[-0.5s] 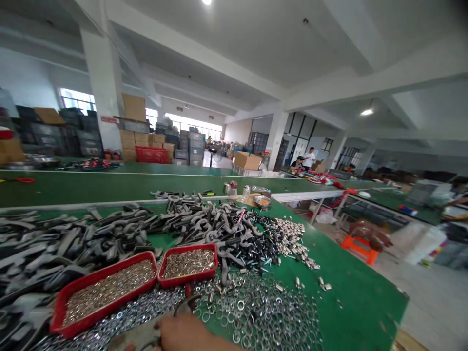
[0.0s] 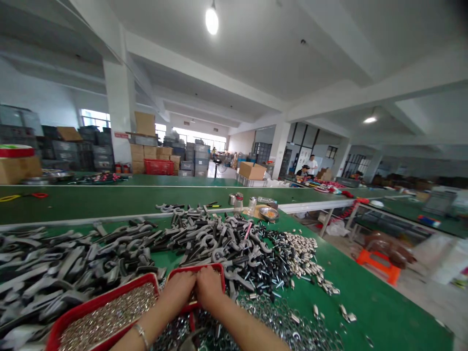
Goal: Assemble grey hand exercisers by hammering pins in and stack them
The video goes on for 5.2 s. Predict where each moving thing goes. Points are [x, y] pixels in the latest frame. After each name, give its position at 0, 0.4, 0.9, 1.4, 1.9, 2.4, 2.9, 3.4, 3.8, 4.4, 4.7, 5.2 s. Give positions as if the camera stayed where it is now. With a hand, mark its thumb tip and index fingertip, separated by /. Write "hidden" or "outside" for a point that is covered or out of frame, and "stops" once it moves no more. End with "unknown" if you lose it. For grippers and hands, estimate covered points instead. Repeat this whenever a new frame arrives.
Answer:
wooden-handled claw hammer: [190, 342] hidden hidden hidden outside outside outside outside stops
small red-handled tool: [192, 322] [192, 322] [192, 322] [192, 322] [192, 322] [192, 322] [192, 322] [192, 319] outside outside [165, 330] [156, 335]
right hand: [193, 284]/[196, 279] [202, 274]/[201, 273] outside outside outside outside outside [191, 329]/[197, 327] outside outside [155, 334]/[156, 350] [167, 322]/[169, 321]

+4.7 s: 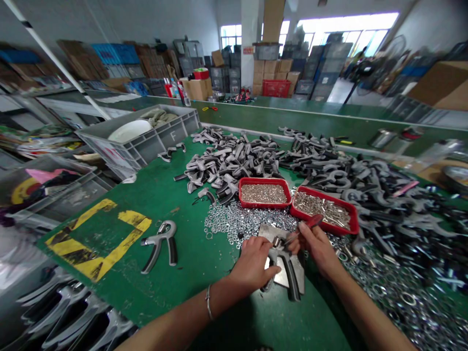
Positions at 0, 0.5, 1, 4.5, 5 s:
small red-handled tool: [307, 226] [295, 224] [286, 223] stops
right hand: [299, 223]/[295, 232] [304, 222]/[305, 222] [388, 215]/[364, 187] [302, 219]/[298, 220] [287, 251]/[286, 257]

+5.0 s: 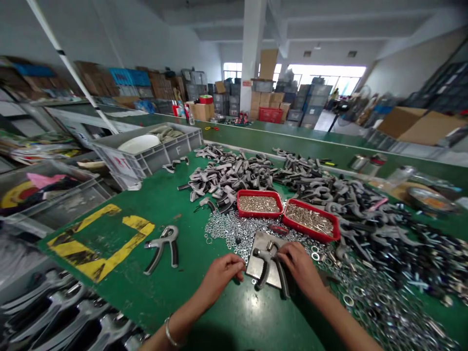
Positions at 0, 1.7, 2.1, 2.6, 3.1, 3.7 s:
grey hand exerciser: [270, 263] [276, 265] [275, 265] [275, 265] [276, 265] [282, 265]
wooden-handled claw hammer: [325, 288] [335, 288] [317, 268] [291, 266] [311, 273] [335, 282]
left hand: [245, 261]/[245, 266] [273, 242]/[273, 243] [265, 240]/[267, 240] [263, 238]/[266, 240] [272, 241]/[273, 243] [275, 238]/[275, 242]
right hand: [280, 252]/[279, 257] [344, 305]/[333, 296] [322, 280]/[312, 270] [299, 280]/[292, 278] unknown

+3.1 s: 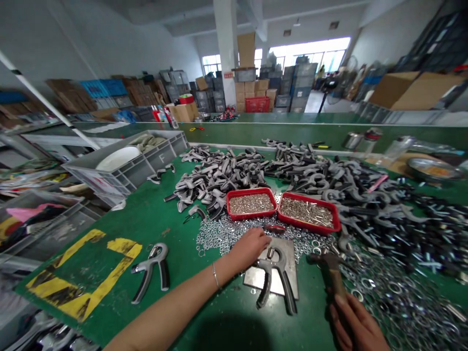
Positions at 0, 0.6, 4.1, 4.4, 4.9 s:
grey hand exerciser: [273, 273] [281, 272] [150, 267] stops
wooden-handled claw hammer: [310, 278] [337, 284] [318, 291] stops
grey and black exerciser handle: hidden hidden [186, 207] [203, 277] [243, 284]
metal spring: hidden hidden hidden [305, 301] [264, 298]
left hand: [267, 245]/[269, 245] [271, 240]/[271, 244] [185, 209]/[186, 205] [219, 280]/[218, 273] [239, 274]/[244, 276]

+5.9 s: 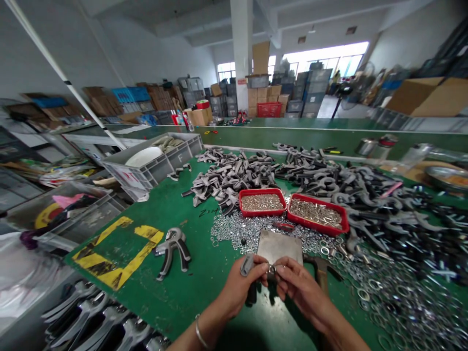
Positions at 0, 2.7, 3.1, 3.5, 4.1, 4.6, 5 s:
grey and black exerciser handle: [249, 273] [275, 253] [272, 258] [292, 269] [271, 267] [270, 252] [275, 258]
metal spring: [271, 271] [290, 269] [280, 256] [301, 274] [279, 265] [283, 266] [287, 272]
black-knobbed adjusting screw: hidden hidden hidden hidden hidden [295, 264] [297, 275]
left hand: [267, 266]/[267, 265] [287, 262]/[286, 255] [282, 245]/[278, 251] [305, 260]/[299, 268] [283, 252]/[281, 257] [277, 249]/[282, 250] [283, 255]/[284, 259]
right hand: [279, 267]/[277, 273] [292, 280]/[286, 261] [395, 257]/[385, 255] [377, 241]/[382, 237] [377, 240]/[372, 233] [295, 272]/[294, 262] [296, 280]/[291, 278]

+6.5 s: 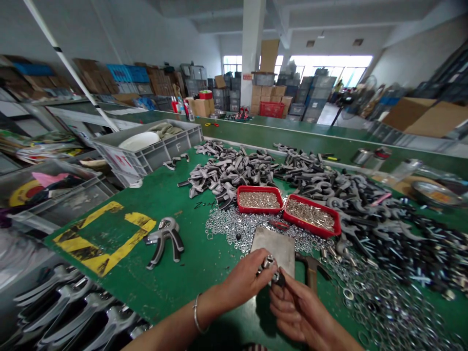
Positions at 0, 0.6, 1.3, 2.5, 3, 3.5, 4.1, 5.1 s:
wooden-handled claw hammer: [312, 278] [312, 278] [312, 278] hidden [324, 284] [326, 274] [319, 274] [300, 260]
grey and black exerciser handle: [266, 265] [266, 260] [269, 263] [266, 251] stops
metal spring: hidden hidden [280, 278] [276, 249] [277, 249] [277, 250] [278, 250] hidden
left hand: [276, 266]/[274, 271] [273, 263]/[274, 267] [277, 261]/[279, 263] [305, 217]/[303, 211] [293, 224]/[294, 226] [275, 238]/[269, 241] [279, 245]/[273, 244] [273, 268]/[268, 226]
right hand: [282, 270]/[273, 298] [273, 288]/[274, 288] [284, 282]/[280, 288] unknown

